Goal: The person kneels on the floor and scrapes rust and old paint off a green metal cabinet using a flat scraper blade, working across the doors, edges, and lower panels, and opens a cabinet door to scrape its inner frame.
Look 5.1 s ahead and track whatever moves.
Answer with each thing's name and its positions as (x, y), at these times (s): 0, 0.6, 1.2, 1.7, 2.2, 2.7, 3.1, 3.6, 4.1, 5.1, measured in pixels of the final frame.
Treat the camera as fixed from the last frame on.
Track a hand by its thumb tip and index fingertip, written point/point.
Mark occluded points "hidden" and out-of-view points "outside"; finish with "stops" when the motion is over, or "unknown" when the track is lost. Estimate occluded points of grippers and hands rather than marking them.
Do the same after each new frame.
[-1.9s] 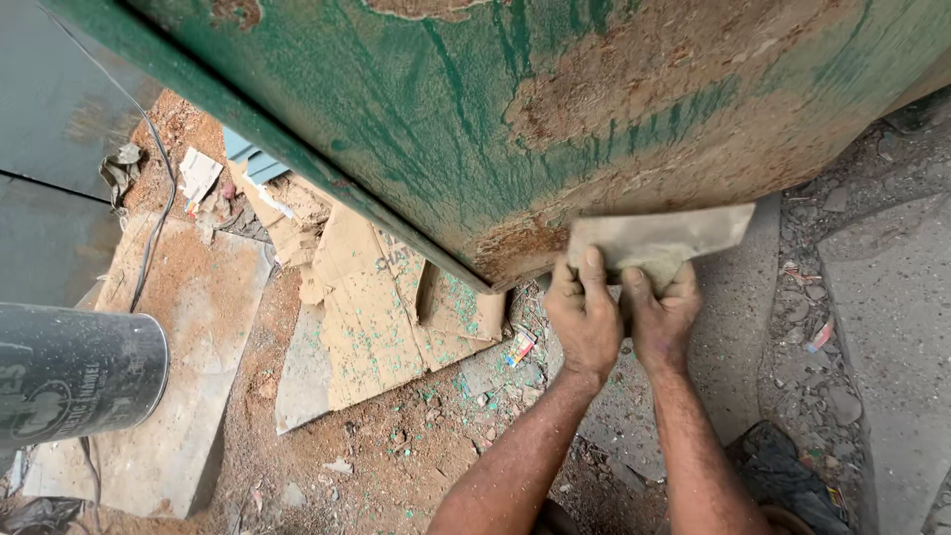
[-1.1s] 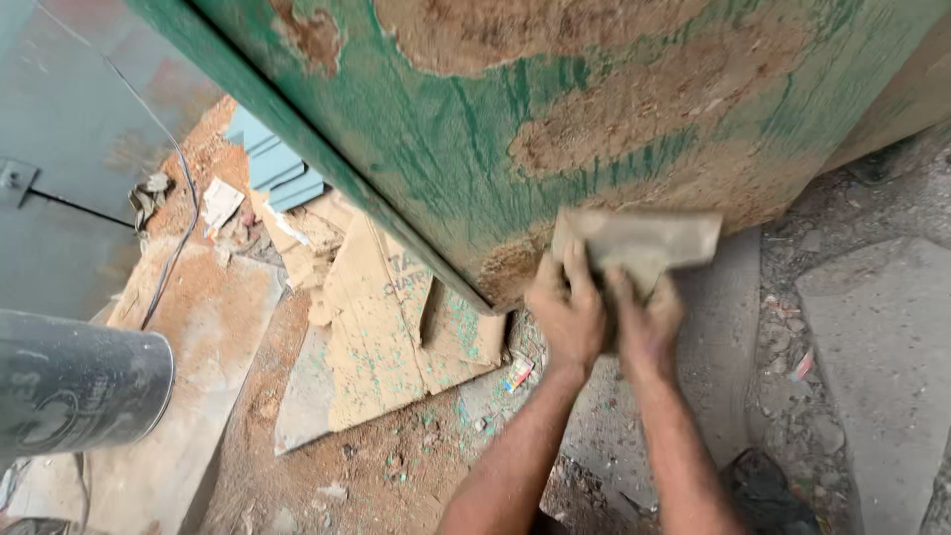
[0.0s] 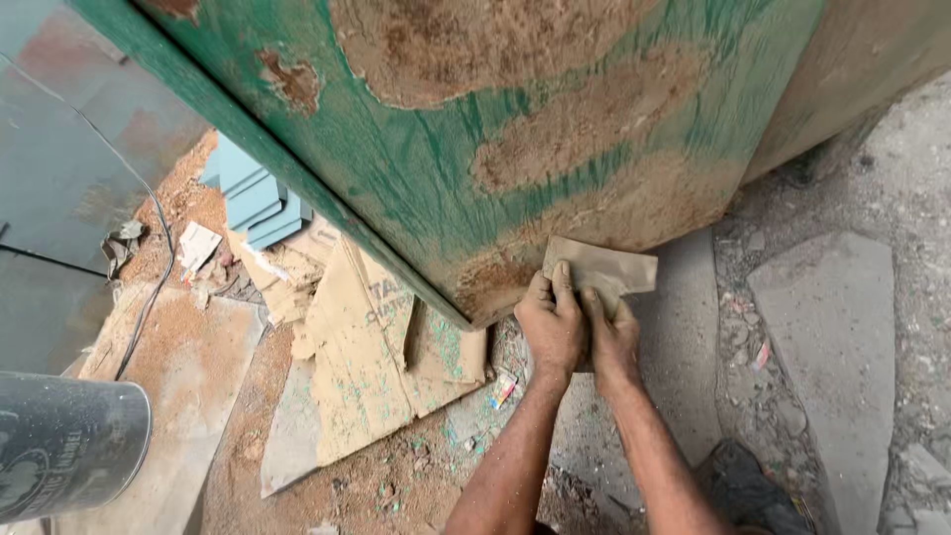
flat metal scraper: (600, 276) (636, 233) (633, 274) (584, 281) (540, 276) (615, 267) (662, 238) (593, 254) (659, 244) (664, 254)
left hand: (566, 248)/(567, 252) (601, 217)/(600, 238) (596, 250)/(602, 274) (561, 271)/(560, 295) (424, 310)/(433, 297) (398, 335)/(415, 308) (422, 335)/(434, 308) (384, 346)/(411, 314) (407, 345)/(429, 320) (613, 281)/(655, 311)
right hand: (598, 269)/(599, 262) (630, 241)/(623, 235) (621, 297)/(615, 298) (530, 343)/(599, 305) (486, 338)/(534, 300) (559, 299)/(610, 254) (603, 291)/(640, 258) (554, 302)/(606, 259) (601, 294)/(643, 250) (715, 315)/(739, 269)

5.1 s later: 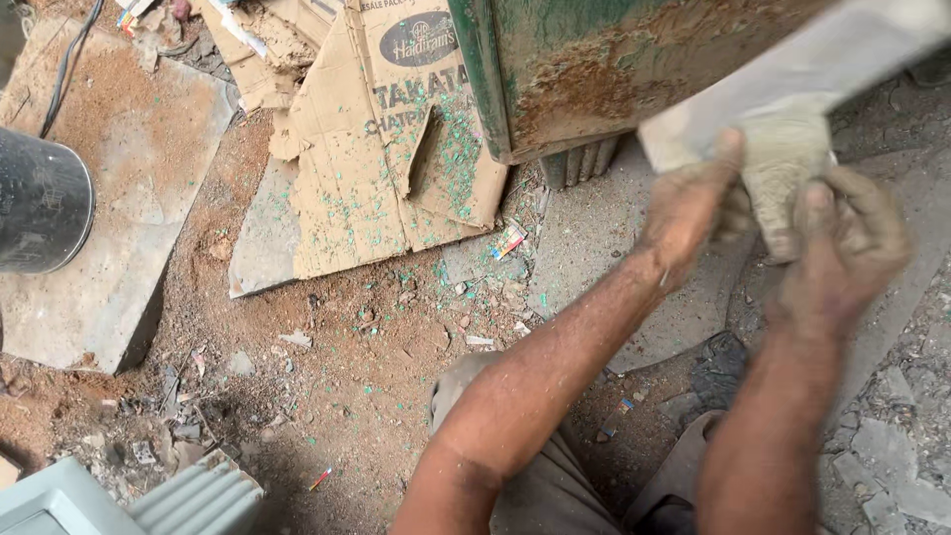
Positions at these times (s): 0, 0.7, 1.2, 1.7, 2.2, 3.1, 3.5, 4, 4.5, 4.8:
flat metal scraper: (785, 111) (708, 70) (597, 141) (644, 187) (590, 182) (611, 141) (626, 141) (603, 144) (611, 138) (618, 177)
left hand: (699, 135)/(733, 184) (397, 125)/(437, 74) (382, 121)/(433, 74) (378, 122)/(426, 84) (344, 145)/(393, 106) (389, 133)/(436, 97) (386, 134)/(432, 98) (371, 138)/(420, 105) (365, 141)/(415, 107) (338, 166)/(379, 125)
right hand: (818, 199)/(870, 151) (675, 112)/(671, 99) (632, 133)/(651, 143) (671, 181)/(678, 164) (619, 183)/(624, 176) (625, 145)/(628, 141) (636, 148)/(641, 145) (620, 136)/(624, 135) (633, 153)/(638, 142) (625, 164)/(647, 141)

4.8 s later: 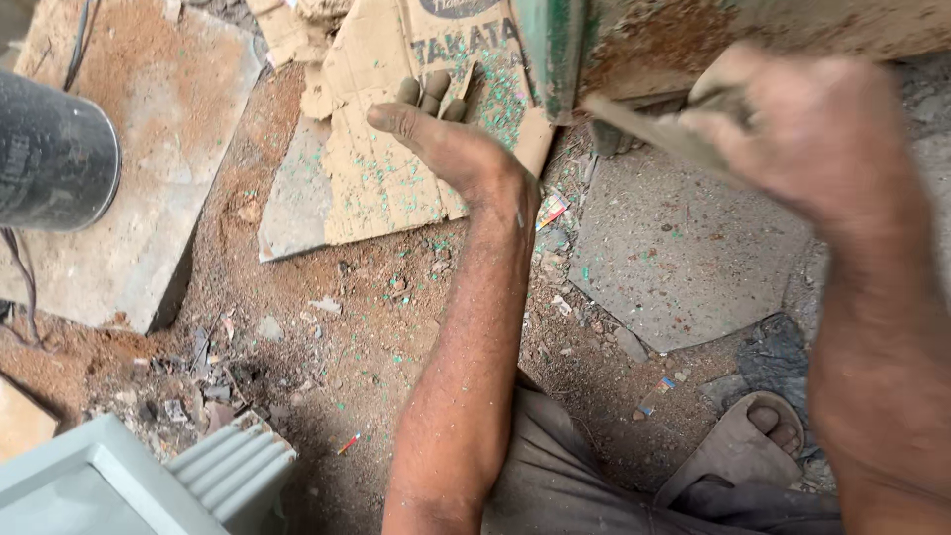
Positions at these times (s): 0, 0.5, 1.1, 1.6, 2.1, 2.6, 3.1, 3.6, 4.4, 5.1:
flat metal scraper: (684, 143) (587, 127) (754, 105) (685, 102) (696, 104) (746, 162) (589, 195) (507, 172) (517, 175) (527, 165)
left hand: (385, 122)/(423, 79) (384, 123)/(407, 88) (428, 96)/(460, 66) (437, 96)/(466, 62) (436, 97)/(467, 64) (478, 123)/(497, 114) (505, 183)/(525, 174) (487, 189)/(487, 193) (480, 179)/(484, 181) (513, 171)/(515, 180)
right hand: (694, 128)/(720, 102) (605, 122)/(624, 126) (785, 120)/(789, 111) (707, 115)/(725, 107) (701, 105)/(715, 107) (806, 149)/(811, 139) (601, 223)/(597, 208) (527, 195)/(532, 196) (540, 192)/(546, 190) (550, 187)/(549, 195)

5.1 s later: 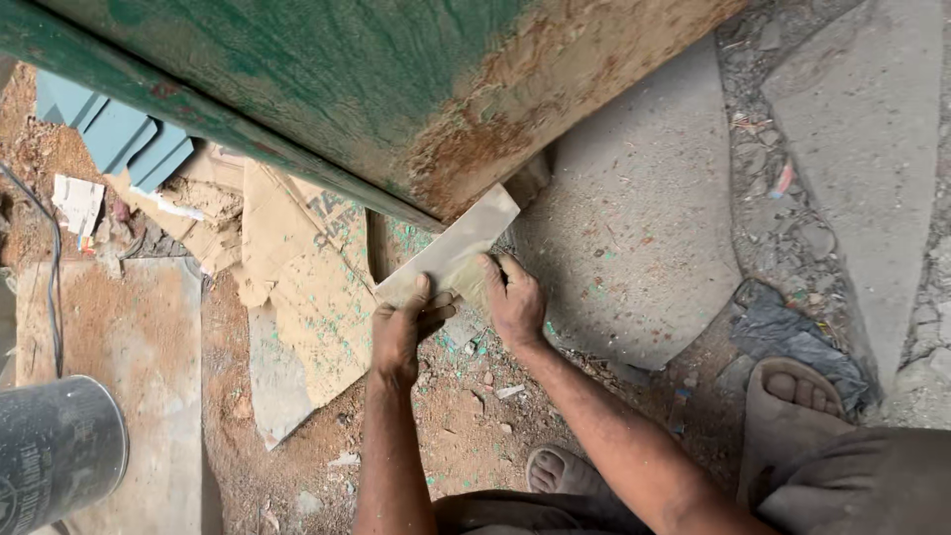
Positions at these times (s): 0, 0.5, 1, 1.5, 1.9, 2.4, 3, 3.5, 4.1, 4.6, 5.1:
flat metal scraper: (453, 254) (518, 205) (438, 182) (519, 94) (520, 119) (577, 46) (628, 11) (563, 67) (604, 67) outside (494, 164)
left hand: (439, 272)/(447, 275) (471, 217)/(468, 238) (366, 222)/(395, 254) (274, 339)/(294, 307) (334, 307)/(320, 280) (382, 318)/(357, 287) (268, 395)/(275, 345) (392, 304)/(349, 271) (380, 274)/(347, 234) (338, 308)/(326, 279) (279, 409)/(276, 341)
right hand: (485, 260)/(490, 264) (467, 284)/(540, 232) (434, 253)/(464, 182) (482, 181)/(537, 105) (515, 170)/(556, 70) (567, 78)/outside (555, 132)/(606, 30) (555, 153)/(599, 57) (581, 134)/(626, 32) (643, 82)/outside (499, 218)/(529, 142)

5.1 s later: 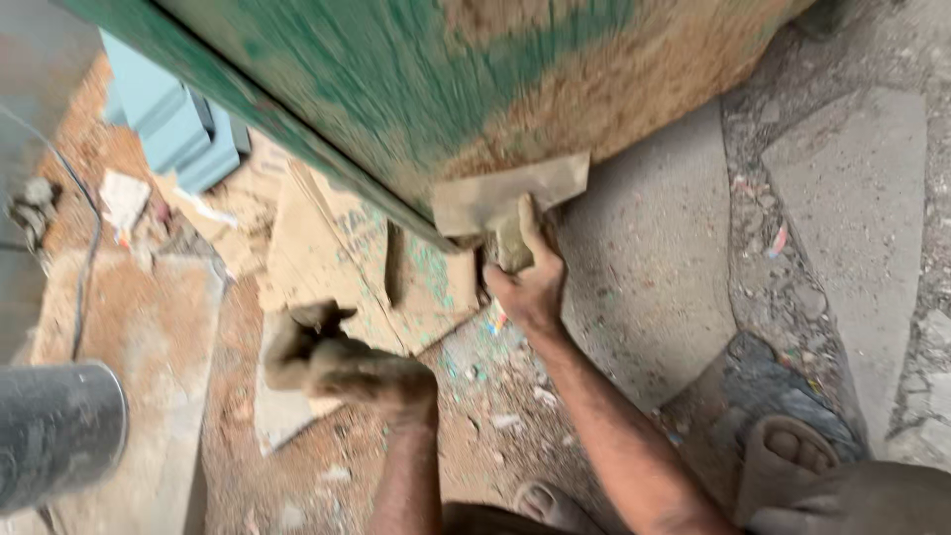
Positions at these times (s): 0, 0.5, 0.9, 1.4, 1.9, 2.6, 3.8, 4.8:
flat metal scraper: (511, 201) (567, 168) (579, 170) (585, 196) (601, 24) (628, 85) (835, 156) outside
left hand: (295, 393)/(297, 335) (270, 416)/(278, 353) (489, 261)/(486, 284) (558, 291)/(533, 292) (546, 271)/(523, 269) (512, 186)/(494, 190) outside outside
right hand: (511, 251)/(545, 184) (544, 230)/(561, 175) (587, 225)/(583, 171) (581, 234)/(597, 177) (580, 153)/(605, 99) (607, 145)/(658, 36) (794, 147)/(787, 158) outside

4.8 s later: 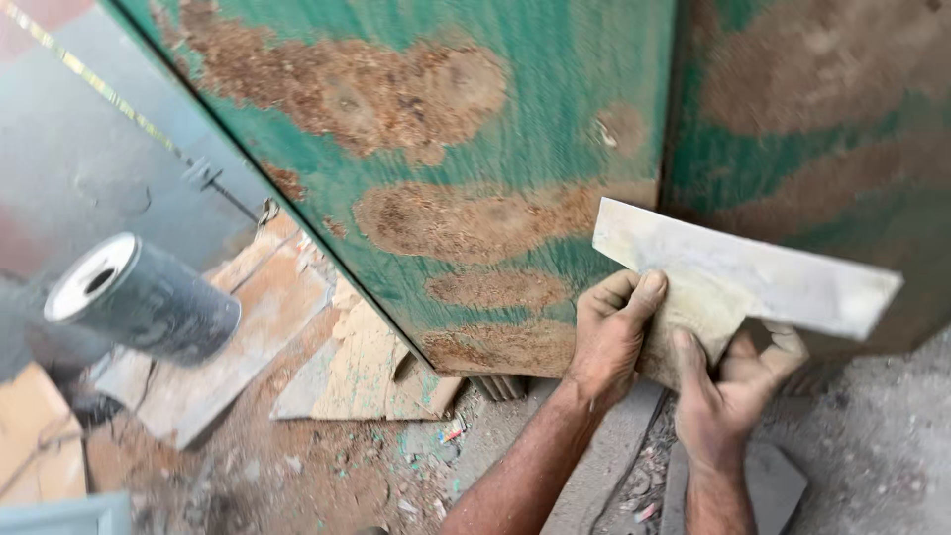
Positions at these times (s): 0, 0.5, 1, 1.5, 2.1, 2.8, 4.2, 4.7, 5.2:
flat metal scraper: (725, 285) (794, 242) (697, 219) (725, 168) (700, 195) (695, 187) (624, 200) (614, 118) (600, 146)
left hand: (668, 289)/(680, 301) (713, 287)/(686, 276) (807, 217)/(756, 181) (837, 183)/(799, 141) (838, 188)/(772, 159) (786, 222)/(746, 187) (550, 149)/(577, 159) (538, 112)/(568, 138) (518, 101)/(525, 92)
right hand: (684, 343)/(756, 323) (932, 251)/(949, 235) (797, 209)/(800, 198) (862, 186)/(858, 188) (770, 195)/(780, 182) (778, 190)/(787, 168) (615, 194)/(603, 171) (607, 147)/(609, 128) (580, 129)/(581, 88)

